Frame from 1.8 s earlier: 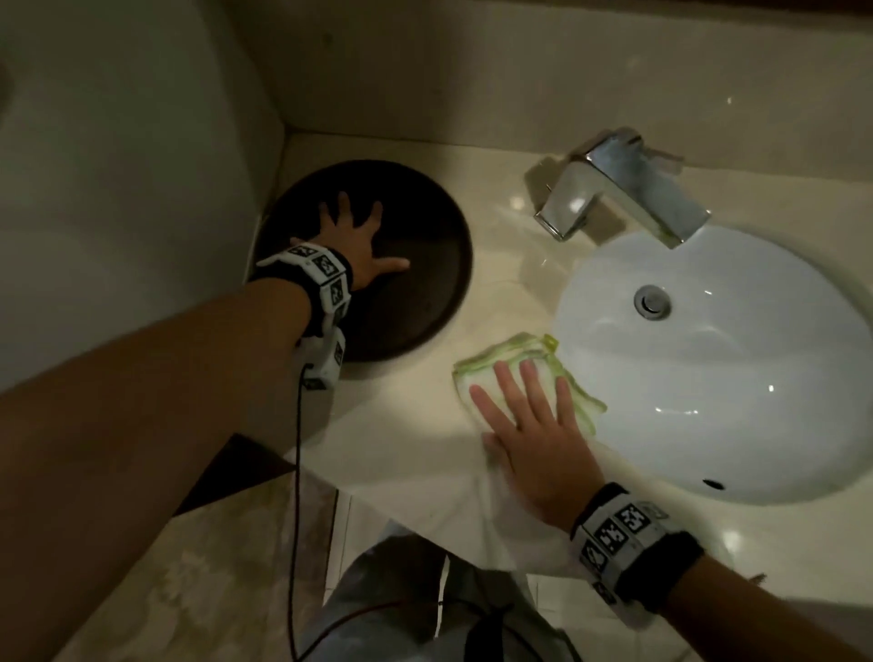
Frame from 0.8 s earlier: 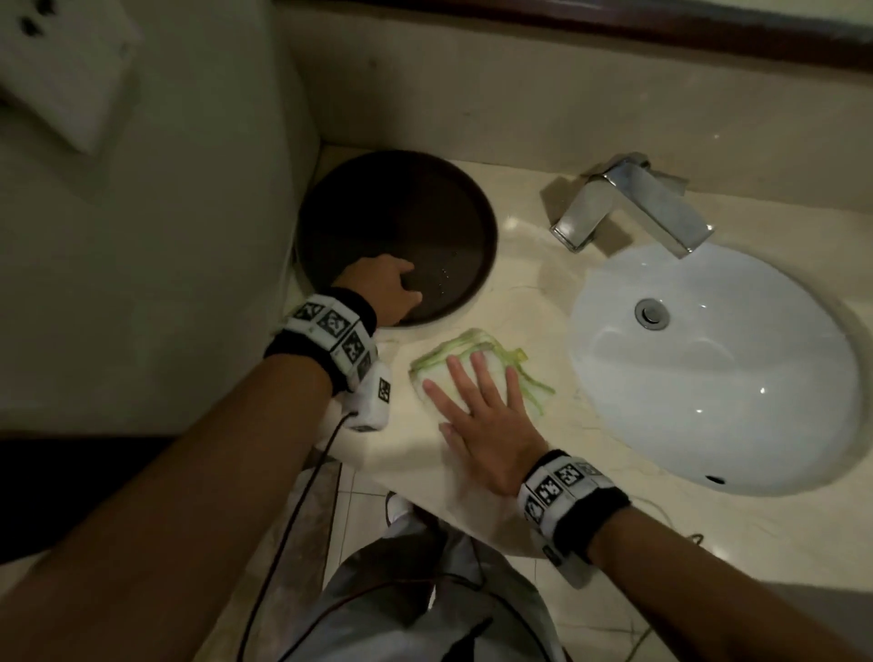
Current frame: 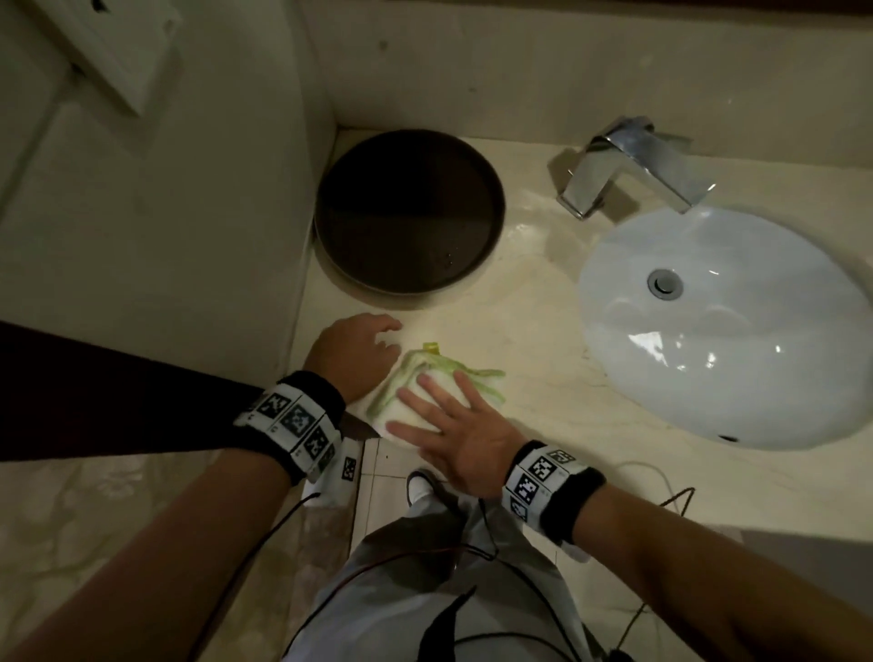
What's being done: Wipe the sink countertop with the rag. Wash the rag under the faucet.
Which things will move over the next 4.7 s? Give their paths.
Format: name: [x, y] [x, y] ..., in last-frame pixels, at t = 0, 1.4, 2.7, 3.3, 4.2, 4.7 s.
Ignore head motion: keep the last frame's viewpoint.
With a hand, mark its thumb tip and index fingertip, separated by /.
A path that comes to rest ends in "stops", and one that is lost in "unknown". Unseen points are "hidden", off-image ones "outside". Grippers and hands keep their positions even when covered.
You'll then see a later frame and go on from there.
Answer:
white rag with green trim: [426, 386] [561, 425] [569, 396] [491, 282] [413, 193] [409, 197]
left hand: [398, 343]/[402, 323] [500, 389]/[499, 369] [507, 383]/[507, 368] [432, 262]/[423, 249] [385, 201]/[386, 192] [403, 235]/[394, 201]
right hand: [424, 449]/[393, 419] [532, 472]/[502, 434] [551, 384]/[542, 362] [501, 287]/[504, 261] [437, 202]/[436, 183] [430, 235]/[424, 204]

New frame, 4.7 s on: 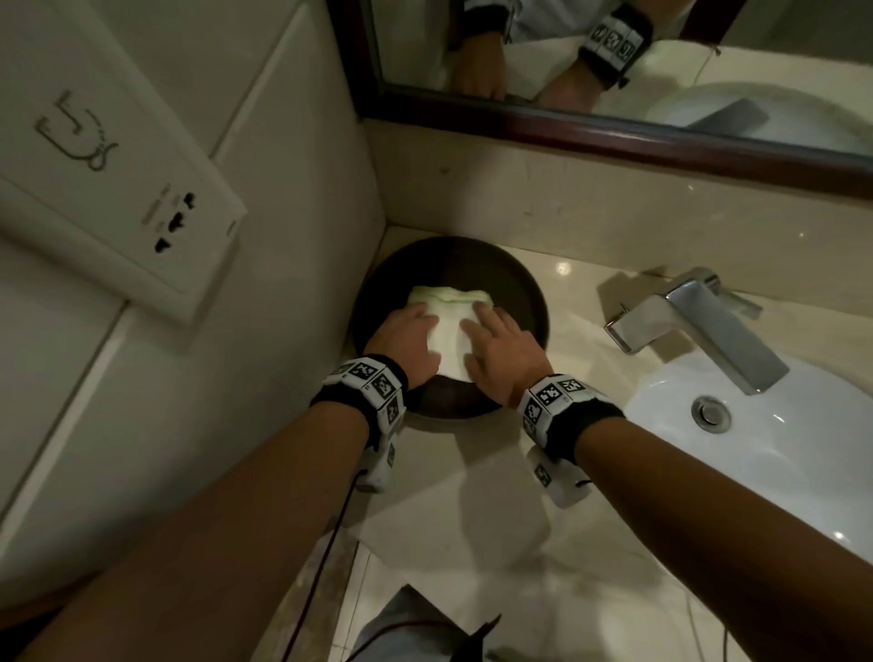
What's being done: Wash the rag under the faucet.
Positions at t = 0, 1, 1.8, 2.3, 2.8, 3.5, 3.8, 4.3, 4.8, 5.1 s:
white rag with green trim: [450, 329] hidden [497, 359] [497, 359] [497, 359] [497, 359] [473, 343] [496, 351] [851, 440] [854, 547]
left hand: [439, 351]/[434, 310] [782, 309]/[749, 332] unknown
right hand: [467, 356]/[464, 319] outside unknown

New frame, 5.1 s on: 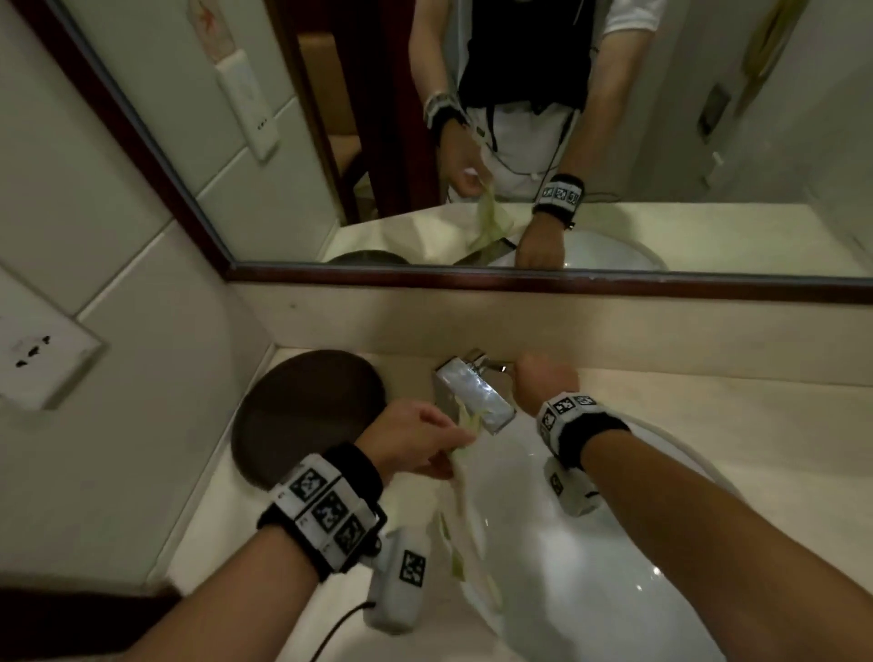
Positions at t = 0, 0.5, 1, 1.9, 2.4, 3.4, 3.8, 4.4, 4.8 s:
white rag with green trim: [464, 512] [522, 493] [508, 481] [498, 442] [527, 450] [510, 448] [513, 456] [503, 462] [519, 455]
left hand: [475, 437]/[460, 439] [504, 456]/[501, 455] [491, 445]/[498, 432] [472, 464]/[472, 434] [530, 457]/[533, 449] [510, 464]/[518, 440] [493, 469]/[497, 441] [518, 492]/[520, 478] [534, 449]/[530, 457]
right hand: [517, 373]/[523, 376] [534, 437]/[526, 427] [536, 450]/[541, 456] [515, 456]/[520, 445] [545, 439]/[532, 439] [531, 421]/[518, 448] [514, 414]/[506, 433] [508, 437]/[510, 457] [531, 435]/[529, 458]

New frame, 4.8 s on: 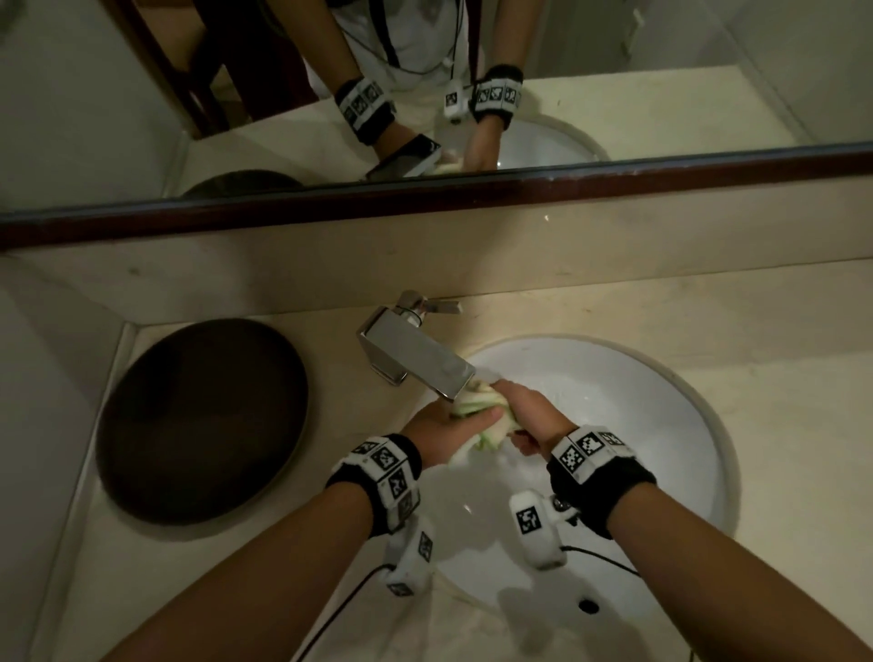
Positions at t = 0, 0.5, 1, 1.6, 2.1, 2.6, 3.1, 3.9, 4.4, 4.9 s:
white rag with green trim: [483, 415] [490, 415] [486, 425] [474, 428] [496, 417] [471, 432] [478, 403] [463, 413] [458, 423] [518, 457]
left hand: [499, 405]/[494, 414] [480, 376]/[476, 401] [499, 433]/[500, 418] [480, 455]/[481, 406] [479, 433]/[487, 400] [503, 452]/[491, 415] [496, 434]/[483, 413] [476, 421]/[472, 393] [470, 441]/[473, 413] [546, 499]/[502, 397]
right hand: [491, 384]/[491, 411] [497, 383]/[487, 406] [492, 414]/[483, 420] [470, 396]/[466, 395] [488, 379]/[469, 405] [476, 399]/[460, 398] [488, 371]/[488, 380] [476, 352]/[461, 305] [487, 349]/[455, 321] [517, 433]/[505, 436]

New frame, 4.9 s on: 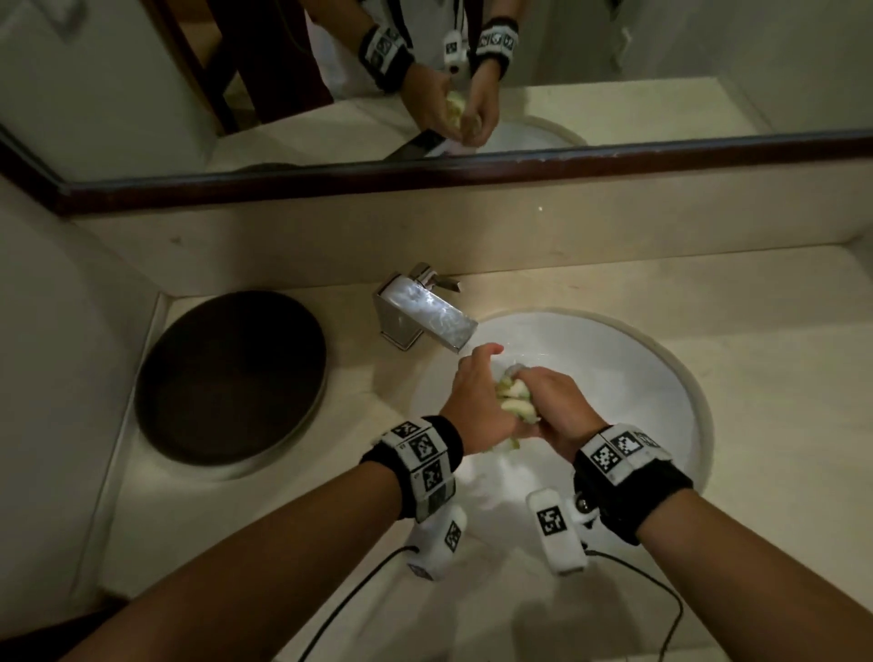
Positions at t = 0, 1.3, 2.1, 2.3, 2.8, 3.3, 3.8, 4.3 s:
white rag with green trim: [514, 400] hidden [555, 380] [576, 396] [572, 381] stops
left hand: [538, 432]/[500, 351] [535, 397]/[535, 389] [550, 412]/[548, 386] [556, 403]/[566, 373] [562, 356]/[560, 336] [598, 345]/[599, 341] [592, 379]/[593, 363] [600, 434]/[587, 415]
right hand: [513, 379]/[503, 384] [547, 364]/[544, 390] [572, 332]/[549, 342] [580, 343]/[534, 385] [570, 334]/[560, 350] [578, 284]/[599, 312] [576, 292]/[594, 316] [550, 365]/[553, 371]

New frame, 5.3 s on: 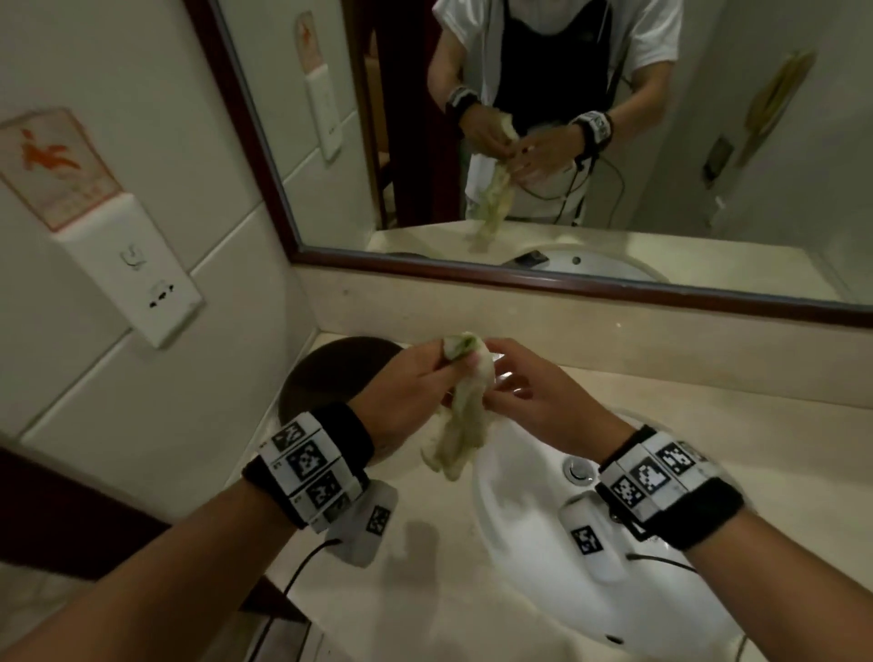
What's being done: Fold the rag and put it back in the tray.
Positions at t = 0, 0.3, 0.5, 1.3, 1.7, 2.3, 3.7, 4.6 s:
white rag with green trim: [461, 404] [438, 420] [432, 392] [406, 413] [352, 401] [366, 381] [356, 381] [368, 395]
left hand: [474, 353]/[484, 364] [433, 346]/[428, 350] [419, 350]/[430, 349] [368, 368]/[383, 354] [322, 341]/[320, 354] [322, 303]/[328, 306] [327, 294]/[307, 256] [352, 358]/[342, 340]
right hand: [477, 393]/[469, 355] [453, 379]/[465, 373] [440, 386]/[431, 328] [390, 392]/[392, 368] [439, 409]/[443, 399] [399, 342]/[398, 339] [366, 355]/[364, 354] [386, 360]/[402, 344]

